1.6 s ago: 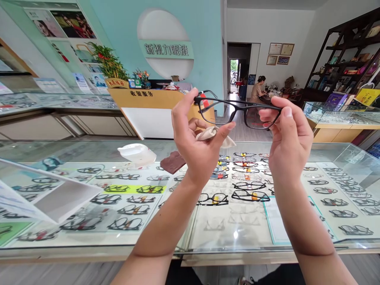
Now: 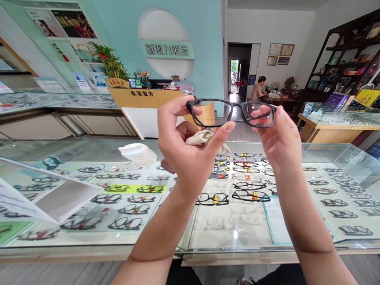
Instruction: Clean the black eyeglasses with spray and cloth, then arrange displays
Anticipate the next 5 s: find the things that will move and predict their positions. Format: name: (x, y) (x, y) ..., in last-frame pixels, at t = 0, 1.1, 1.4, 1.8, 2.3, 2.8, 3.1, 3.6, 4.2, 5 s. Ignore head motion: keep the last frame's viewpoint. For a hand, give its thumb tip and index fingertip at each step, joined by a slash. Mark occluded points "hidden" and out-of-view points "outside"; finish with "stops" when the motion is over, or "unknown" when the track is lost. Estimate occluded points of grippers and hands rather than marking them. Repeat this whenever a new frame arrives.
thick black eyeglasses: (234, 112) (236, 111) (237, 111) (237, 117) (236, 145) (232, 150) (221, 157) (212, 179) (209, 187) (212, 186)
thin-rimmed dark eyeglasses: (218, 175) (218, 175) (218, 175) (218, 175) (218, 175) (218, 175) (218, 175) (218, 175) (218, 175) (211, 177)
beige cleaning cloth: (206, 140) (213, 135) (218, 142) (213, 147) (206, 164) (204, 168) (204, 170) (175, 163) (187, 172) (205, 178)
left hand: (236, 126)/(196, 101) (233, 125)/(195, 88) (229, 123)/(198, 88) (224, 118)/(211, 89) (228, 116)/(234, 126) unknown
right hand: (280, 103)/(256, 108) (281, 111)/(266, 102) (279, 112)/(267, 105) (270, 117)/(258, 108) (238, 146)/(230, 127) (240, 144)/(233, 138) (240, 143)/(229, 145) (222, 157)/(221, 160) (216, 179)/(217, 180) (229, 157)/(229, 161)

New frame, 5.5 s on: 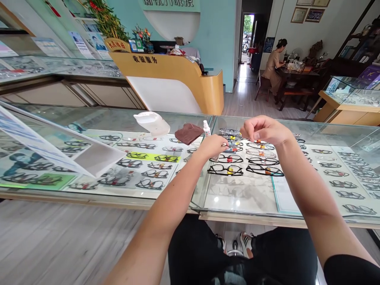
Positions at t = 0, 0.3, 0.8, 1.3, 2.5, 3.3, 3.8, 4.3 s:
thin-rimmed dark eyeglasses: (232, 147) (235, 139) (233, 132) (230, 129) (226, 126) (249, 82) (274, 85) (281, 92)
beige cleaning cloth: (215, 156) (221, 145) (219, 144) (217, 141) (216, 139) (232, 122) (252, 126) (255, 127)
left hand: (227, 147)/(227, 148) (231, 139)/(231, 140) (230, 134)/(228, 136) (227, 133)/(225, 134) (223, 130)/(222, 131) (250, 88)/(236, 103) (277, 90)/(262, 105) (279, 97)/(266, 108)
right hand: (249, 139)/(254, 139) (269, 143)/(261, 142) (281, 143)/(265, 142) (307, 129)/(279, 129) (295, 151)/(284, 148) (282, 117)/(288, 123) (287, 101)/(293, 109) (285, 100)/(288, 108)

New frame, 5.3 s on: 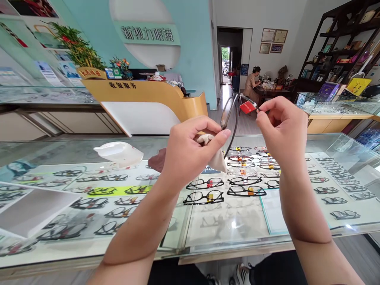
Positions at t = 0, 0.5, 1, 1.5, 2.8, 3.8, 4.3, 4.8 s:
thin-rimmed dark eyeglasses: (233, 112) (229, 110) (227, 108) (197, 93) (250, 138) (263, 134) (260, 134) (256, 135)
beige cleaning cloth: (214, 153) (212, 149) (215, 147) (203, 142) (225, 181) (247, 224) (236, 222) (236, 222)
small white spray bottle: (182, 158) (182, 158) (182, 158) (182, 158) (182, 158) (182, 158) (182, 158) (180, 149)
left hand: (231, 132)/(223, 139) (231, 126)/(222, 135) (228, 123)/(221, 132) (205, 106)/(202, 118) (230, 153)/(230, 148) (248, 206)/(245, 193) (187, 147)/(173, 139) (194, 144)/(188, 145)
right hand: (257, 114)/(260, 119) (239, 124)/(246, 96) (248, 126)/(240, 93) (248, 133)/(236, 122) (244, 141)/(239, 147) (254, 141)/(249, 144) (254, 142)/(247, 148) (255, 144)/(243, 141)

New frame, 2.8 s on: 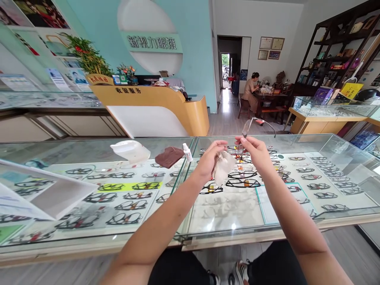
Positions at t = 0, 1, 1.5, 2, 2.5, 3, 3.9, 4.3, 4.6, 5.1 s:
thin-rimmed dark eyeglasses: (245, 135) (256, 132) (254, 132) (251, 133) (239, 143) (226, 152) (239, 144) (238, 144) (238, 144) (243, 141)
beige cleaning cloth: (223, 167) (241, 202) (231, 200) stops
small white spray bottle: (188, 152) (188, 152) (188, 152) (185, 143) (199, 149) (216, 154) (190, 140) (181, 147) (182, 148) (183, 151)
left hand: (228, 148)/(228, 144) (243, 194)/(242, 184) (189, 146)/(177, 138) (196, 142)/(190, 143) (190, 131)/(203, 156) (218, 145)/(216, 157) (199, 142)/(195, 142) (188, 150)/(185, 146) (187, 152)/(184, 146) (241, 190)/(239, 193)
right hand: (239, 138)/(235, 143) (249, 138)/(245, 141) (248, 138)/(243, 145) (249, 140)/(240, 139) (239, 147)/(228, 150) (226, 158)/(216, 165) (239, 145)/(229, 149) (238, 145)/(229, 149) (239, 144)/(230, 149) (244, 140)/(233, 145)

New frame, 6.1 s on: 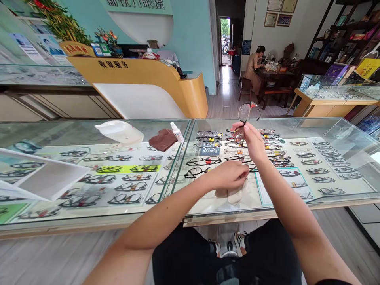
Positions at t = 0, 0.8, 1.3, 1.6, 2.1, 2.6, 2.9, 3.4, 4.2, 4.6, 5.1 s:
thin-rimmed dark eyeglasses: (243, 123) (237, 129) (238, 128) (237, 129) (234, 129) (233, 129) (233, 129) (231, 133) (233, 132) (235, 130) (238, 129)
beige cleaning cloth: (236, 192) (209, 141) (220, 149) (224, 148) (222, 147) (223, 147) (223, 146) (217, 153) (219, 155) (222, 149) (221, 152)
left hand: (243, 177)/(243, 179) (211, 121)/(203, 130) (229, 138)/(224, 144) (232, 140)/(225, 139) (235, 142)/(232, 147) (239, 149)/(234, 145) (240, 150)/(235, 144) (229, 137)/(229, 142) (224, 134)/(228, 144) (237, 146)/(236, 140) (222, 130)/(224, 144)
right hand: (243, 122)/(233, 127) (238, 129)/(228, 135) (237, 129)/(226, 130) (236, 130)/(224, 133) (236, 131)/(224, 136) (235, 131)/(224, 137) (235, 132)/(224, 135) (230, 135)/(216, 135) (229, 133)/(217, 132) (236, 130)/(223, 130) (239, 128)/(228, 134)

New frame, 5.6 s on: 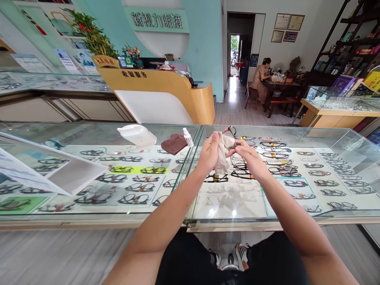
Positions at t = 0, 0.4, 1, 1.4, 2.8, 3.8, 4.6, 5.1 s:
thin-rimmed dark eyeglasses: (231, 143) (230, 145) (233, 146) (231, 147) (228, 149) (250, 140) (234, 103) (222, 94)
beige cleaning cloth: (223, 152) (221, 153) (227, 148) (227, 149) (222, 154) (230, 127) (192, 107) (176, 104)
left hand: (219, 129)/(224, 143) (226, 133)/(228, 141) (237, 144)/(234, 146) (239, 150)/(233, 148) (225, 134)/(227, 145) (246, 139)/(248, 110) (229, 114)/(203, 82) (218, 104)/(184, 82)
right hand: (233, 146)/(227, 158) (233, 148)/(228, 160) (235, 145)/(231, 159) (233, 147)/(231, 162) (229, 152)/(225, 167) (253, 139)/(245, 151) (241, 122)/(249, 98) (245, 109)/(257, 86)

